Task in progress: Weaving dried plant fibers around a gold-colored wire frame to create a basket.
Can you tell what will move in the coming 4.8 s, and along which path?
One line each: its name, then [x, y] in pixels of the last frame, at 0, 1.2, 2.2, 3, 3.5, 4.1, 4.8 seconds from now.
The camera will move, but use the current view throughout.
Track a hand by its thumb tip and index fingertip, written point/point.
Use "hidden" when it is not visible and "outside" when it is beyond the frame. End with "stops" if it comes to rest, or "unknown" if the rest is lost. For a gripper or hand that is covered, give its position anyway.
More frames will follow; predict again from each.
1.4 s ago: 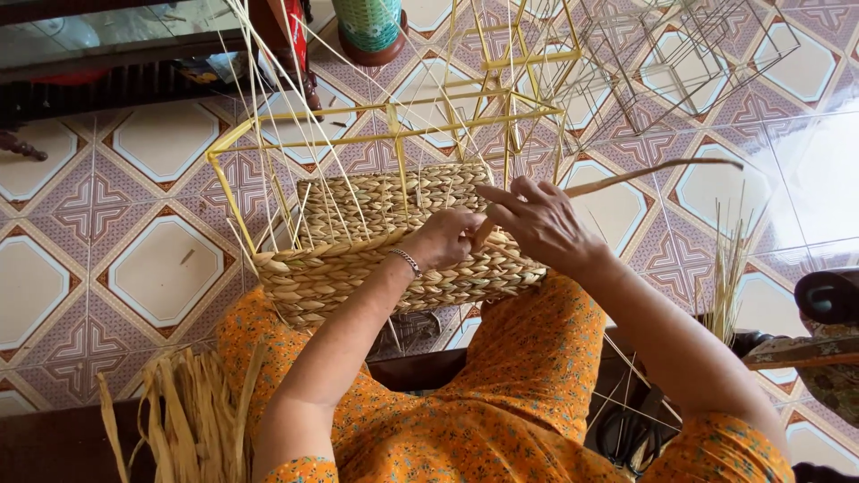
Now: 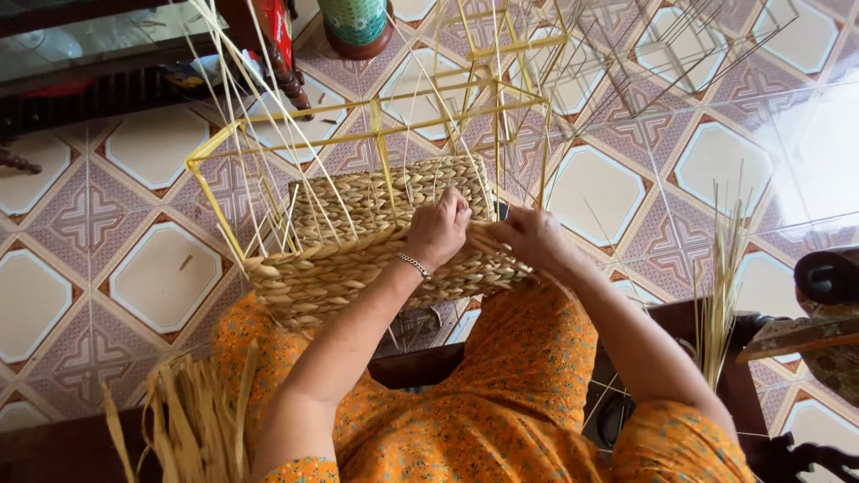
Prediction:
partly woven basket on gold wire frame: [378, 225] [384, 223] [382, 223] [390, 226] [399, 225] [388, 226] [375, 220]
dried fiber strand: [537, 268] hidden [530, 263] [549, 253] [550, 252] [552, 259] [559, 259]
dried fiber strand: hidden hidden hidden hidden [197, 418] [396, 292] [525, 210]
left hand: [470, 207]/[462, 205] [476, 232]/[478, 226] [486, 223]/[477, 223] [256, 284]/[261, 280] [205, 438]/[202, 430] [364, 324]/[369, 320] [475, 226]/[471, 210]
right hand: [496, 224]/[512, 233] [496, 209]/[498, 207] [501, 221]/[527, 225] [528, 216]/[542, 225] [537, 211]/[544, 219] [446, 291]/[433, 271] unknown

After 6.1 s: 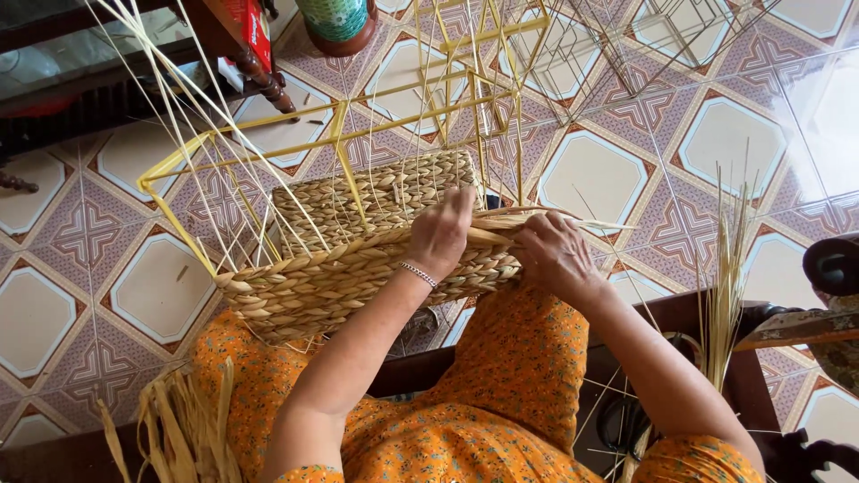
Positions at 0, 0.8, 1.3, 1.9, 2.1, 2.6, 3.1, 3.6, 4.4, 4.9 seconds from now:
dried fiber strand: [550, 219] [550, 251] [569, 254] [556, 255] [552, 245] [658, 279] [659, 176] [626, 197] [564, 230] [555, 216]
left hand: [459, 205]/[462, 179] [485, 227]/[486, 229] [485, 215]/[485, 208] [477, 193]/[471, 190] [471, 185]/[465, 179] [480, 202]/[489, 203] [490, 227]/[496, 228] [497, 216]/[498, 211] [478, 192]/[472, 170] [502, 204]/[485, 186]
right hand: [511, 249]/[520, 241] [523, 179]/[529, 182] [506, 215]/[521, 210] [521, 219]/[524, 217] [516, 248]/[520, 219] [531, 231]/[530, 221] [526, 192]/[528, 196] [517, 211]/[531, 208] [542, 234]/[556, 222] [567, 218]/[577, 212]

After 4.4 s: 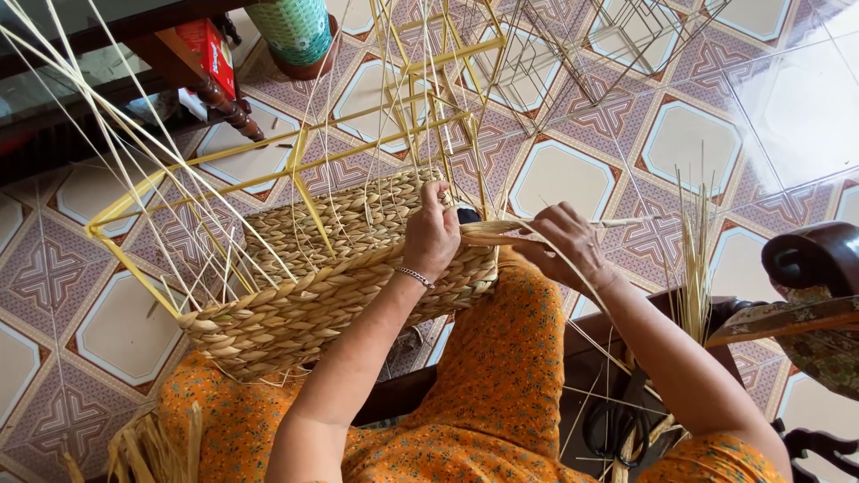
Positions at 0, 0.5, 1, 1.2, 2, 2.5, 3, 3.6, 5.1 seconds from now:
dried fiber strand: [537, 239] [526, 227] [515, 161] [501, 146] [540, 199] [450, 258] [444, 267] [486, 286] [519, 265]
left hand: [450, 206]/[442, 185] [473, 217]/[455, 200] [473, 218]/[470, 217] [473, 210]/[469, 202] [483, 226]/[480, 226] [487, 229]/[484, 220] [476, 242]/[477, 228] [468, 245]/[481, 236] [462, 215]/[462, 217]
right hand: [515, 245]/[528, 232] [537, 228]/[547, 221] [504, 208]/[504, 200] [495, 220]/[491, 210] [535, 195]/[521, 201] [495, 256]/[502, 263] [500, 210]/[495, 210] [481, 201]/[478, 197] [490, 210]/[490, 211]

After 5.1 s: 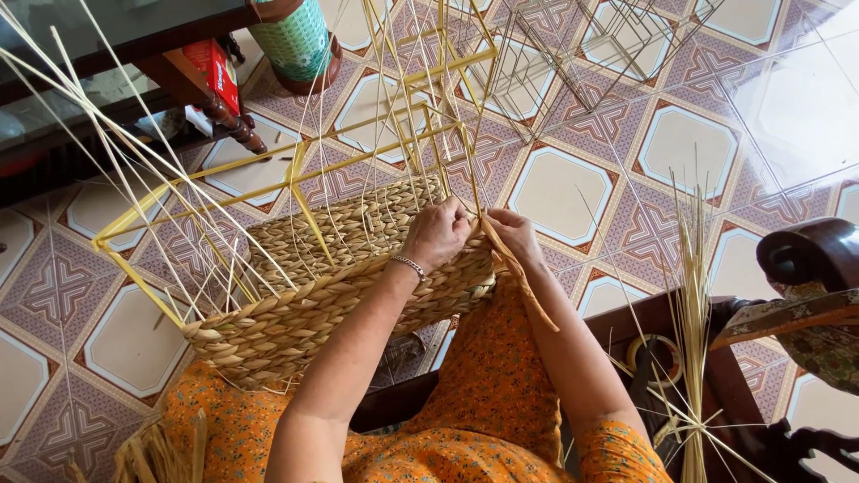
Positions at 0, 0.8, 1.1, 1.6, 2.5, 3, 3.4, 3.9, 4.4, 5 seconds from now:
dried fiber strand: [517, 268] [534, 250] [541, 228] [539, 220] [539, 220] [525, 212] [529, 202] [523, 253] [458, 225] [448, 265]
left hand: [459, 220]/[459, 222] [467, 225]/[464, 223] [475, 225]/[460, 227] [459, 223]/[453, 225] [478, 222]/[486, 210] [481, 259]/[494, 239] [468, 254]/[454, 213] [461, 233]/[460, 229] [452, 219]/[448, 206] [435, 237]/[440, 218]
right hand: [487, 215]/[487, 216] [492, 216]/[478, 220] [487, 230]/[490, 209] [497, 213]/[492, 219] [496, 206]/[497, 195] [490, 234]/[487, 229] [493, 202]/[485, 207] [483, 224]/[482, 217] [467, 221]/[464, 214] [452, 222]/[457, 227]

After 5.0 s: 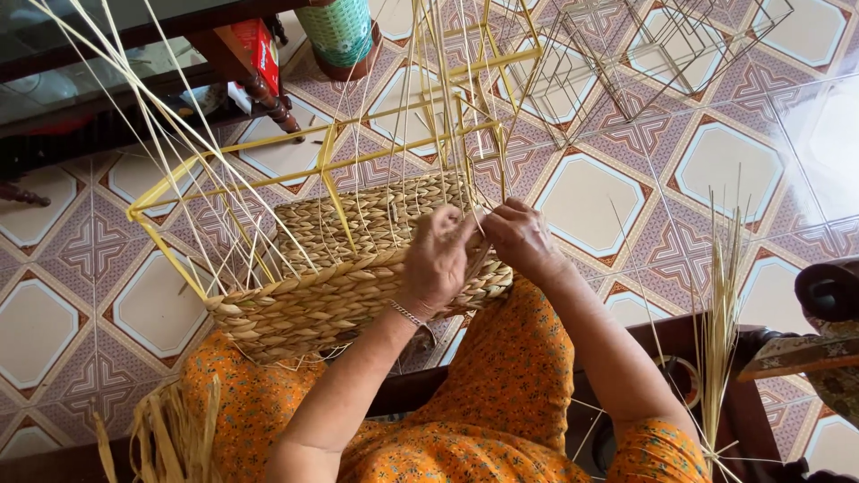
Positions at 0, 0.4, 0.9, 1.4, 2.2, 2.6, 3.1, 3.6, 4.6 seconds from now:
partly woven basket on gold wire frame: [349, 241] [345, 237] [354, 240] [366, 241] [376, 247] [376, 241] [353, 251] stops
dried fiber strand: [472, 266] [446, 296] [453, 297] [463, 297] [471, 289] [470, 284] [459, 305] [454, 311] [452, 216]
long dried fiber strand: [211, 413] [211, 413] [211, 413] [211, 413] [212, 434] [212, 420] [298, 355] [295, 332] [298, 343]
left hand: [464, 235]/[472, 218] [431, 243]/[432, 242] [430, 251]/[434, 241] [433, 249]/[435, 245] [207, 391]/[189, 384] [237, 394]/[226, 387] [456, 257]/[452, 254] [479, 236]/[478, 233] [475, 219]/[472, 220]
right hand: [481, 223]/[486, 228] [493, 217]/[493, 218] [501, 219]/[504, 222] [513, 223]/[516, 222] [516, 219]/[519, 216] [515, 215]/[518, 213] [505, 235]/[507, 232] [501, 234]/[505, 232] [489, 232]/[487, 227]

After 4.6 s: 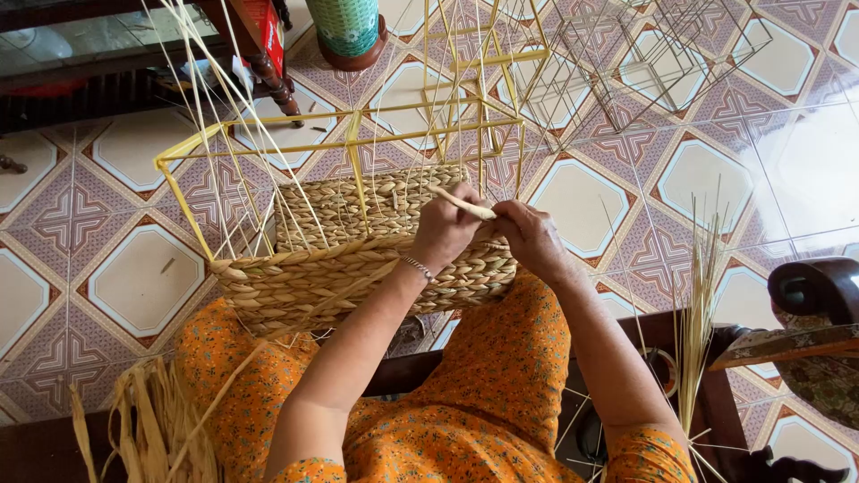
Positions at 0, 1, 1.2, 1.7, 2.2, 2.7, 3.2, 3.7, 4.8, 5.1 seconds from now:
dried fiber strand: [459, 203] [455, 249] [441, 241] [437, 244] hidden hidden hidden [442, 256] [434, 250] [417, 218]
long dried fiber strand: [302, 319] [266, 379] [265, 380] [263, 378] [320, 282] [369, 264] [312, 273] [254, 308] [284, 342] [270, 360]
left hand: [482, 206]/[478, 208] [445, 250]/[433, 235] [438, 267]/[437, 258] [421, 275]/[436, 246] [463, 250]/[464, 238] [444, 210]/[448, 217] [447, 265]/[458, 241] [432, 253]/[418, 206] [411, 269]/[411, 259] [424, 233]/[423, 221]
right hand: [496, 218]/[494, 214] [472, 214]/[479, 200] [472, 223]/[463, 214] [472, 230]/[464, 216] [476, 224]/[472, 220] [476, 216]/[472, 213] [464, 223]/[466, 224] [464, 232]/[462, 231] [455, 223]/[449, 218] [451, 233]/[448, 223]

